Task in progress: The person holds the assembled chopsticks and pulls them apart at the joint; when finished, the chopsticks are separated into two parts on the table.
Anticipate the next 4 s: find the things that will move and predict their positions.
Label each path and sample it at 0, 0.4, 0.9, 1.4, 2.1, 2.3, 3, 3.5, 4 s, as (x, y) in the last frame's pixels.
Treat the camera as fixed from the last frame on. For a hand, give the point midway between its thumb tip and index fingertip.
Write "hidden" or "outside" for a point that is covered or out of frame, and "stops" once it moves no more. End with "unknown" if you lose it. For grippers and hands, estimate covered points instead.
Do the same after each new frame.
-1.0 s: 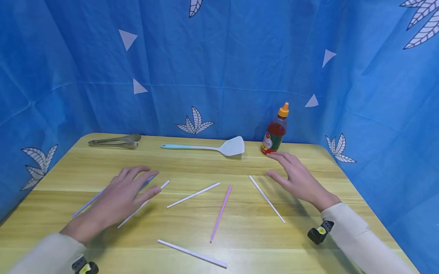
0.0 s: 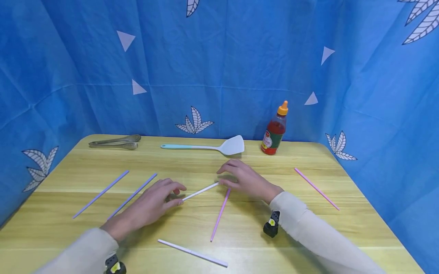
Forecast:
white chopstick tip half: (182, 200) (180, 200) (182, 196) (191, 193) (199, 195) (200, 194) (176, 173) (192, 172) (194, 170)
white chopstick handle half: (207, 188) (207, 189) (208, 188) (216, 191) (223, 194) (223, 194) (250, 169) (232, 168) (227, 169)
left hand: (187, 195) (187, 200) (187, 194) (195, 193) (206, 196) (202, 193) (180, 175) (194, 172) (196, 170)
right hand: (220, 178) (211, 190) (214, 186) (218, 191) (219, 196) (224, 194) (245, 171) (229, 169) (225, 169)

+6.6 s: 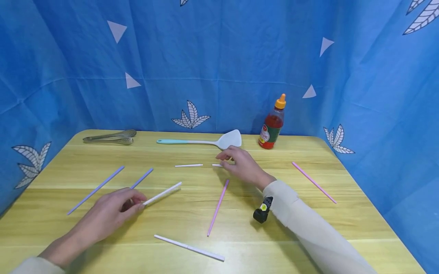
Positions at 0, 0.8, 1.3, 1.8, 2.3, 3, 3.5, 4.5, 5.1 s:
white chopstick tip half: (143, 204) (166, 204) (174, 204) (171, 199) (163, 190) (188, 176) (193, 173) stops
white chopstick handle half: (168, 191) (196, 200) (204, 201) (224, 194) (239, 175) (227, 169) (223, 171) stops
left hand: (148, 203) (175, 203) (186, 204) (180, 200) (174, 189) (192, 176) (196, 172) (196, 172) (211, 190)
right hand: (220, 161) (199, 199) (203, 202) (222, 195) (236, 174) (226, 169) (223, 171) (224, 170) (225, 181)

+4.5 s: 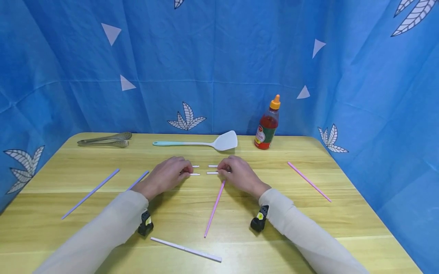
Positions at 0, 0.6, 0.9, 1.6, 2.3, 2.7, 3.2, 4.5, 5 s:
pink chopstick tip half: (210, 223) (210, 223) (210, 223) (203, 204) (193, 193) (192, 191) (162, 181) (187, 181) (188, 182)
pink chopstick handle half: (220, 193) (220, 193) (220, 193) (221, 192) (219, 193) (219, 192) (239, 176) (219, 181) (218, 180)
left hand: (193, 174) (207, 191) (216, 207) (207, 203) (198, 193) (196, 191) (169, 180) (191, 181) (191, 181)
right hand: (220, 171) (221, 182) (221, 189) (223, 191) (217, 192) (217, 192) (238, 177) (218, 181) (222, 178)

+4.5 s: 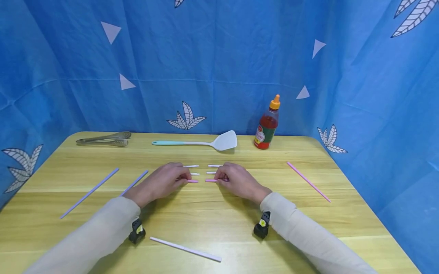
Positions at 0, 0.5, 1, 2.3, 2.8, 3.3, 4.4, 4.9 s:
pink chopstick tip half: (319, 192) (319, 192) hidden (292, 167) (272, 157) (235, 163) (200, 195) (194, 198)
pink chopstick handle half: (298, 172) (298, 172) hidden (282, 148) (283, 141) (262, 156) (226, 193) (222, 197)
left hand: (191, 181) (190, 180) (190, 181) (190, 180) (191, 181) (194, 177) (206, 195) (200, 198)
right hand: (217, 180) (221, 178) (262, 165) (281, 146) (286, 137) (266, 154) (221, 192) (219, 197)

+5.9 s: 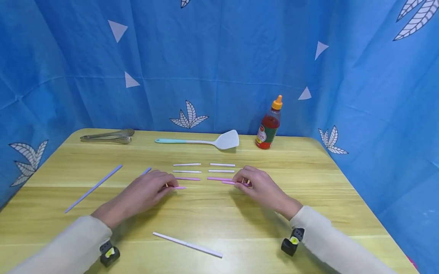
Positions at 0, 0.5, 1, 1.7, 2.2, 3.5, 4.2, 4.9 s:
pink chopstick tip half: (174, 188) (187, 186) stops
pink chopstick handle half: (236, 183) (223, 186) (220, 187) (220, 187) (219, 187) hidden hidden (213, 186)
blue chopstick tip half: (117, 199) (117, 199) (117, 199) hidden hidden (156, 200) (176, 198) (182, 194)
blue chopstick handle half: (147, 171) (147, 171) (147, 171) (147, 171) (144, 175) (188, 191) (206, 197) (224, 194)
left hand: (178, 188) (189, 186) (192, 186) (187, 183) (144, 188) (158, 200) (183, 196) (185, 195)
right hand: (235, 183) (223, 187) (221, 187) (221, 187) (220, 187) (205, 184) (203, 197) (220, 194)

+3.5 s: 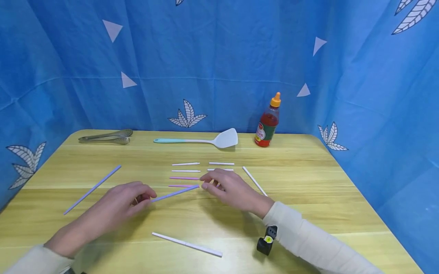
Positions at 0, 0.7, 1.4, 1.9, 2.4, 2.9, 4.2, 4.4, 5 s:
blue chopstick tip half: (154, 200) (173, 198) (180, 194) (187, 193) stops
blue chopstick handle half: (185, 190) (202, 196) (222, 193) (219, 194) (218, 195) (218, 194) hidden hidden hidden
blue chopstick tip half: (80, 201) (80, 201) (80, 201) (80, 201) (80, 201) hidden (161, 197) (168, 198) (164, 196)
blue chopstick handle half: (108, 177) (108, 177) (108, 177) (108, 177) (108, 177) (109, 177) (193, 193) (200, 195) (211, 194)
left hand: (157, 200) (182, 196) (184, 194) (188, 194) (178, 187) (107, 182) (166, 195) (176, 196) (179, 195)
right hand: (204, 183) (202, 196) (219, 192) (217, 194) (217, 195) (217, 195) (203, 190) (203, 193) (214, 194)

